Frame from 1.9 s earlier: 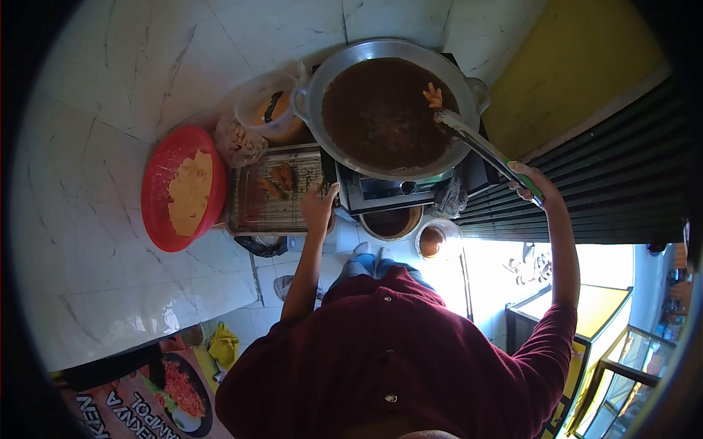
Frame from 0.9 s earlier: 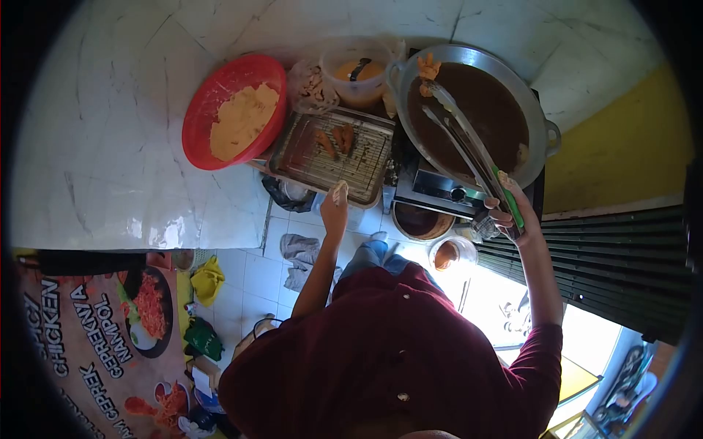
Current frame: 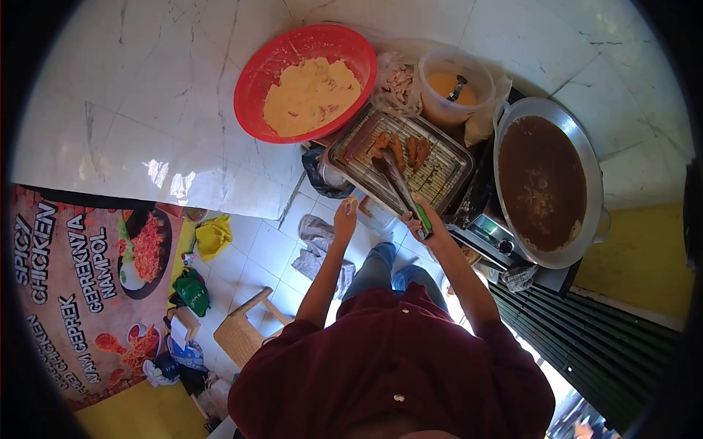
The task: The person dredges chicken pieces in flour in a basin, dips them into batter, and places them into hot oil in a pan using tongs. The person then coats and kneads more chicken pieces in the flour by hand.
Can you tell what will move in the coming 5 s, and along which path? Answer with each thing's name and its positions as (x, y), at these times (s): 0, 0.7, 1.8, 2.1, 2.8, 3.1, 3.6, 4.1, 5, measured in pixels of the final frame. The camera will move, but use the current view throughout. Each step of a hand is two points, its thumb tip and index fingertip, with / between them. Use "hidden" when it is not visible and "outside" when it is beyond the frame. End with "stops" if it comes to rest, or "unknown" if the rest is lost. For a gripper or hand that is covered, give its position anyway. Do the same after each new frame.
metal tongs with green handles: (404, 192) (414, 197) (570, 247) (566, 230) (582, 207) (589, 217) (585, 216) (573, 187) (589, 213)
left hand: (353, 202)/(353, 196) (360, 193)/(360, 189) (470, 223)/(461, 217) (469, 222)/(461, 215) stops
right hand: (418, 197)/(408, 203) (435, 210)/(422, 215) (570, 272)/(581, 266) (562, 243)/(573, 244) (579, 228)/(589, 226) (585, 236)/(592, 239) (588, 233)/(596, 230) (568, 195)/(580, 202) (592, 239)/(601, 232)

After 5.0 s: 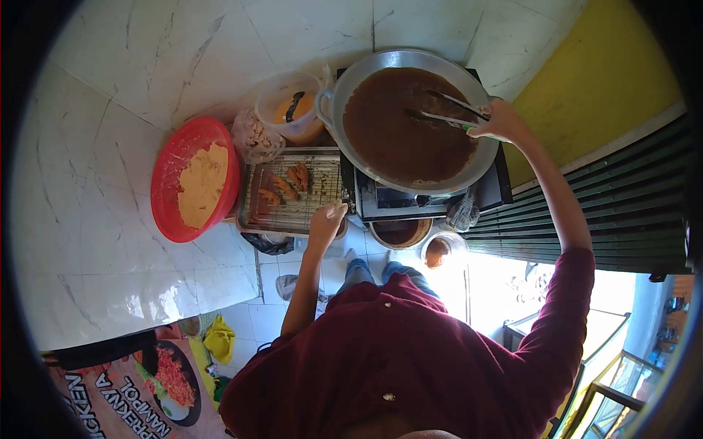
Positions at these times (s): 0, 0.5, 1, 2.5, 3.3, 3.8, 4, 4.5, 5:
metal tongs with green handles: (455, 114) (468, 123) (467, 127) (460, 117) (470, 138) (470, 131) (445, 129) (297, 181) (273, 224)
left hand: (345, 208)/(342, 205) (344, 207)/(342, 204) (344, 207)/(341, 203) (345, 206)/(343, 202) (355, 208)/(343, 198) (358, 221)/(339, 210) (349, 232)/(331, 222) (289, 257)/(276, 249) (267, 246)/(261, 242)
right hand: (475, 132)/(484, 118) (485, 139)/(493, 123) (485, 143)/(494, 128) (478, 131)/(491, 131) (496, 162)/(503, 141) (492, 157)/(500, 142) (466, 161)/(470, 157) (320, 215)/(327, 207) (281, 242)/(289, 228)

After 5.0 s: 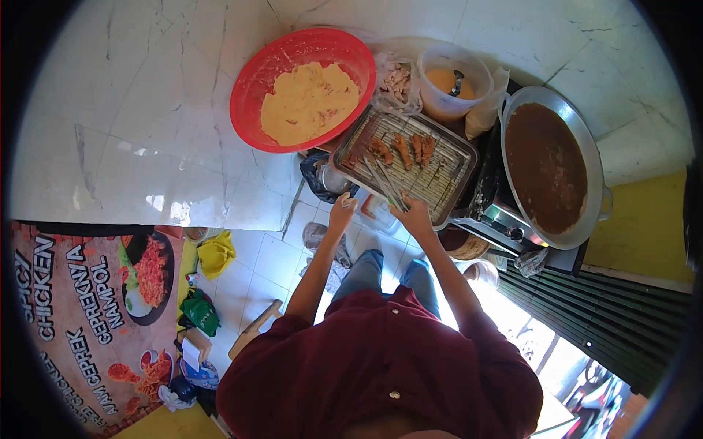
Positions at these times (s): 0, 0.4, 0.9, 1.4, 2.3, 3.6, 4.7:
metal tongs with green handles: (387, 184) (406, 180) (396, 179) (412, 189) (414, 153) stops
fried chicken foot: (381, 149) (401, 147) (394, 148) (411, 157) (406, 160) hidden hidden
fried chicken foot: (403, 151) (410, 151) (409, 152) (419, 154) (414, 155) hidden hidden
left hand: (357, 200)/(349, 192) (356, 193)/(353, 188) (358, 177)/(357, 182) (359, 171)/(356, 179) (349, 178)/(345, 176) (297, 130)/(292, 123) (295, 129)/(287, 127)
right hand: (392, 209)/(403, 198) (406, 212)/(416, 204) (396, 209)/(409, 200) (412, 220)/(423, 210) (411, 186)/(417, 180) (321, 122)/(332, 115) (314, 117)/(322, 114)

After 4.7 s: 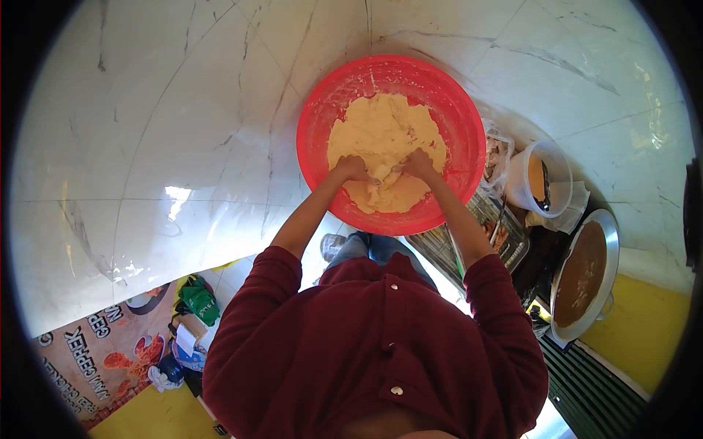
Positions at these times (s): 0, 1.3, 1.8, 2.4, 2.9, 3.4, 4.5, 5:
left hand: (376, 189)/(360, 176) (371, 184)/(367, 166) (383, 170)/(369, 165) (376, 122)/(358, 117) (377, 122)/(364, 115) (357, 132)/(345, 131) (362, 146)/(352, 139) (372, 139)/(354, 140)
right hand: (396, 173)/(402, 168) (417, 167)/(421, 152) (403, 170)/(415, 164) (401, 129)/(410, 126) (395, 129)/(403, 124) (408, 131)/(417, 126) (407, 148)/(414, 142) (406, 149)/(417, 147)

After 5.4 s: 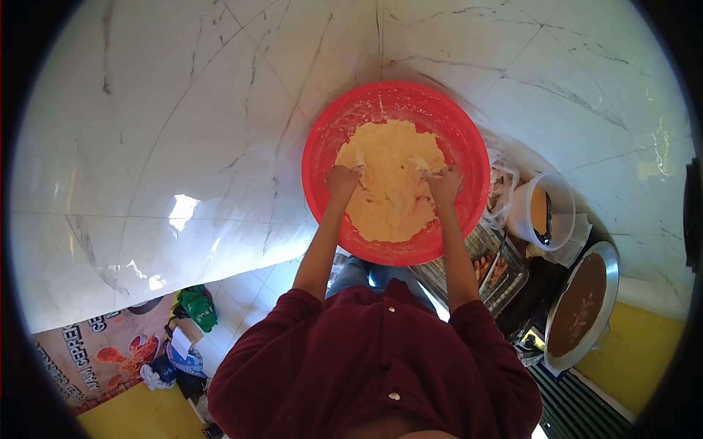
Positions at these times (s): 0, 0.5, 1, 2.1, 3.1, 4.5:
flour-coated chicken piece: (422, 167) (394, 177) (408, 185) (563, 354) (580, 375) (580, 375)
flour-coated chicken piece: (358, 162) (384, 180) (388, 189) (534, 310) (550, 332) (553, 352)
left hand: (367, 174)/(353, 179) (385, 190)/(372, 191) (391, 197)/(383, 196) (526, 315)/(522, 307) (542, 341)/(540, 337) (540, 364)/(546, 358)
right hand: (423, 173)/(435, 175) (398, 182)/(412, 183) (410, 194)/(423, 195) (557, 345)/(563, 347) (535, 354)/(534, 348) (534, 364)/(533, 356)

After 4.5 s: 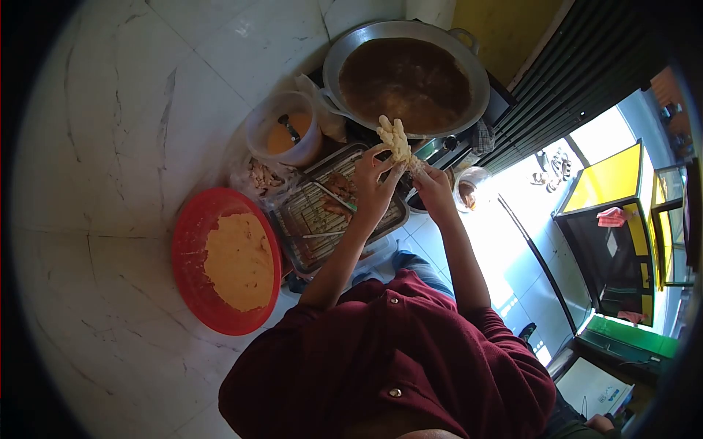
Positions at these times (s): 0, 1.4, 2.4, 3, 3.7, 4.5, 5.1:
flour-coated chicken piece: (397, 143) (398, 114) hidden hidden hidden hidden hidden
left hand: (402, 167)/(399, 155) (368, 162)/(366, 152) (253, 273)/(246, 281) (252, 269)/(247, 274) (222, 281)/(219, 282) (238, 282)/(234, 281) (241, 287)/(236, 288)
right hand: (413, 169)/(402, 170) (423, 106)/(424, 100) (258, 252)/(259, 243) (258, 261)/(259, 242) (257, 267)/(254, 250) (247, 255)/(243, 247) (256, 251)/(253, 241)

